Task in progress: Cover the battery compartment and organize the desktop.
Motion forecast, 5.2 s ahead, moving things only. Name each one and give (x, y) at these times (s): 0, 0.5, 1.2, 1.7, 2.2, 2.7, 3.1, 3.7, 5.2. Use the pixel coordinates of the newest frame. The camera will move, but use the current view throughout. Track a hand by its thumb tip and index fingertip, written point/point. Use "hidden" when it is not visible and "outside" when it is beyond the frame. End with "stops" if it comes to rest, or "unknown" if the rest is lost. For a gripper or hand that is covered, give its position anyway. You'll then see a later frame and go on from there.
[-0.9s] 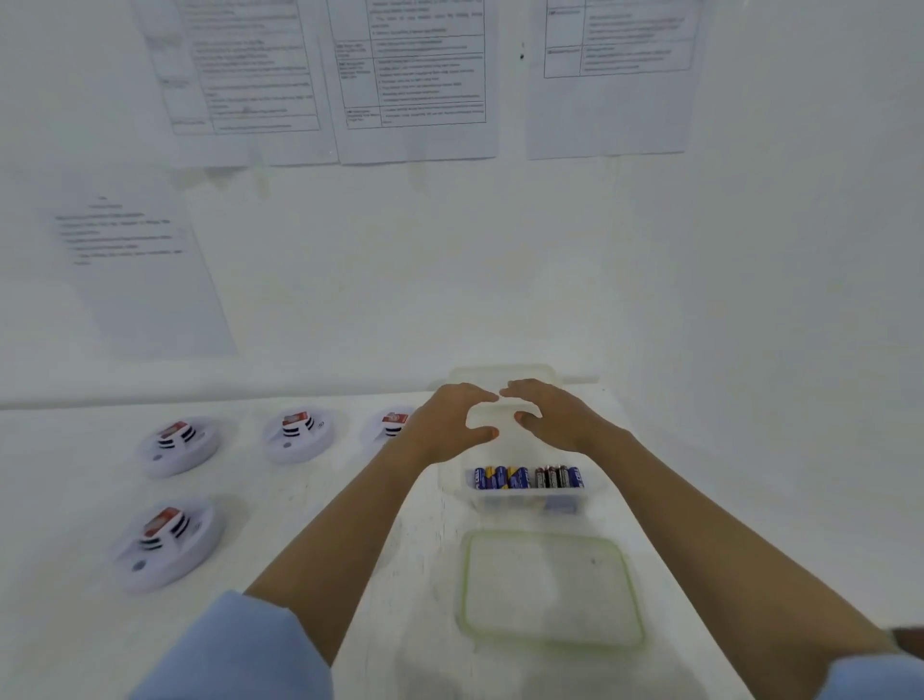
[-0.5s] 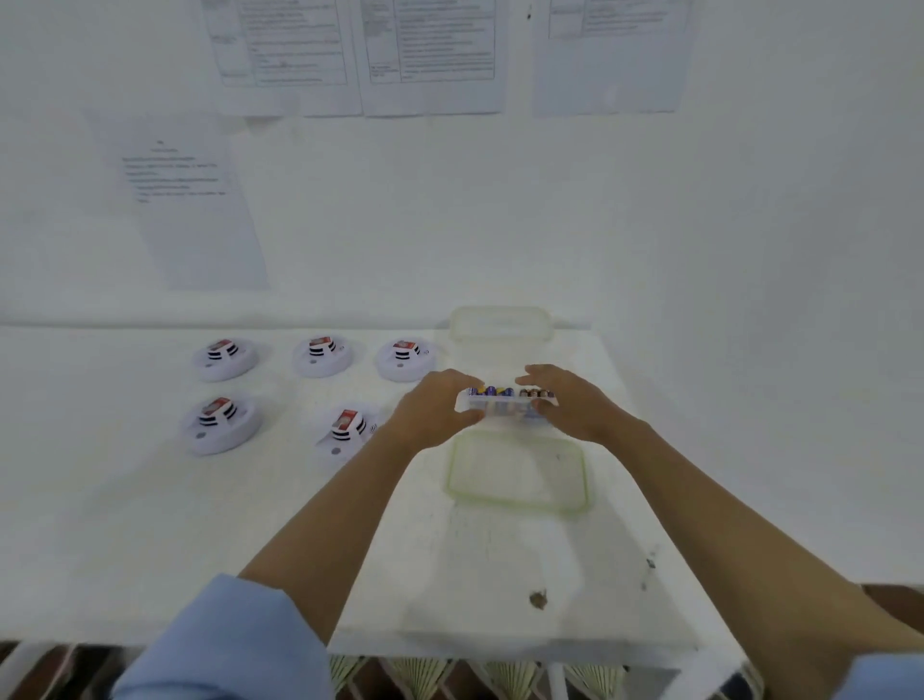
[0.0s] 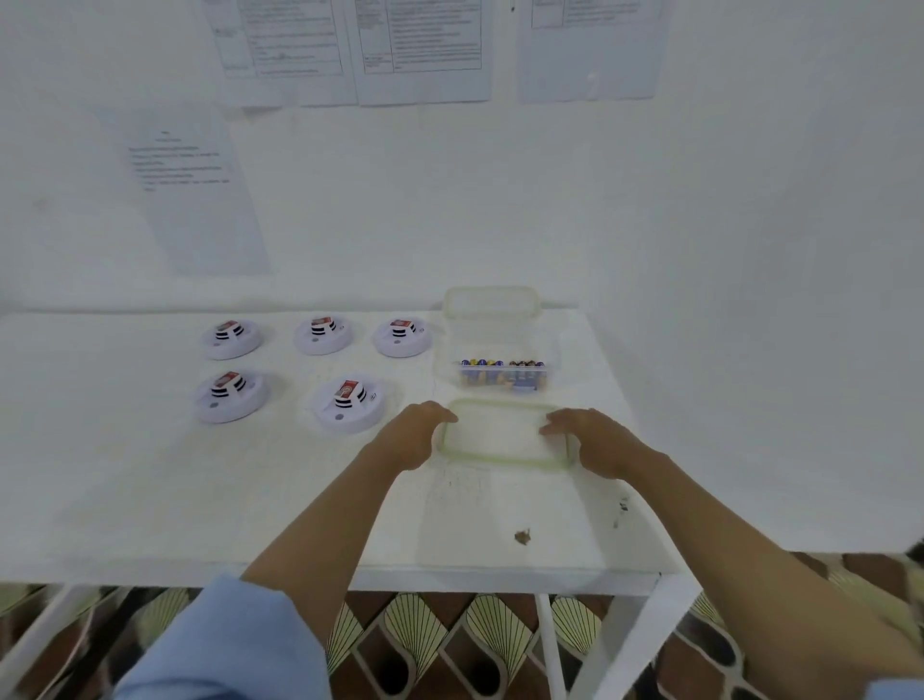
clear plastic lid with green rim: (505, 434) (509, 405) (504, 343) (502, 348) (499, 350) (502, 350) (499, 350) stops
left hand: (411, 434)/(453, 413) (442, 408)/(449, 399) (460, 345)/(455, 342) (457, 348)/(447, 344) (455, 344)/(431, 348) (453, 344)/(444, 321) (499, 377)/(490, 336) (496, 381)/(490, 338) (480, 387)/(476, 347)
right hand: (593, 440)/(541, 424) (576, 420)/(569, 408) (549, 336)/(556, 332) (547, 343)/(547, 343) (547, 335)/(568, 336) (552, 338)/(556, 319) (497, 330)/(492, 324) (496, 334)/(491, 331) (506, 380)/(505, 343)

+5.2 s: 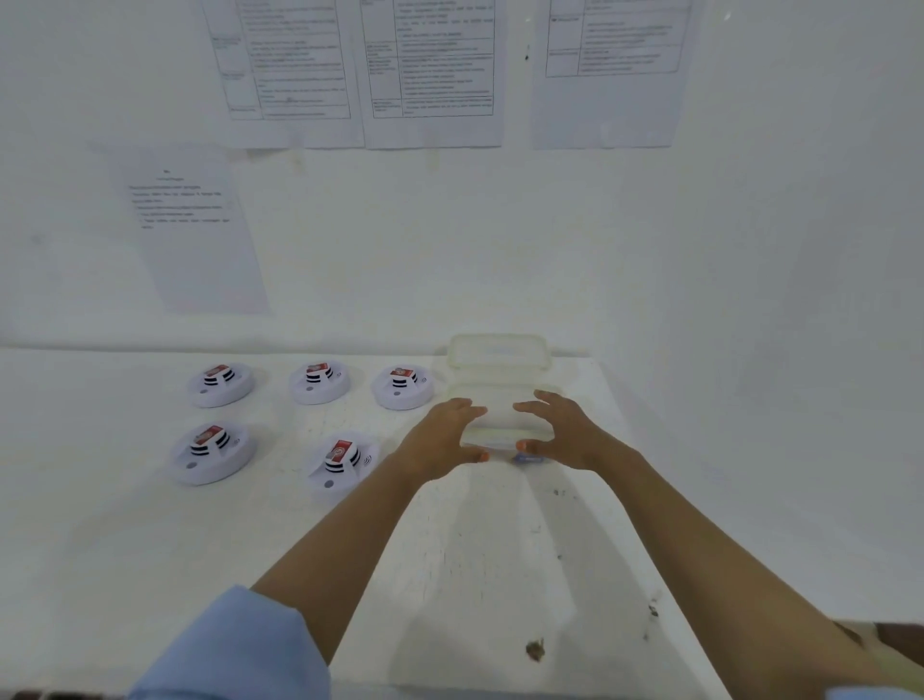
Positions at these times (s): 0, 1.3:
clear plastic box of batteries: (507, 449) (503, 430)
left hand: (486, 452)/(482, 404) (478, 427)/(483, 391)

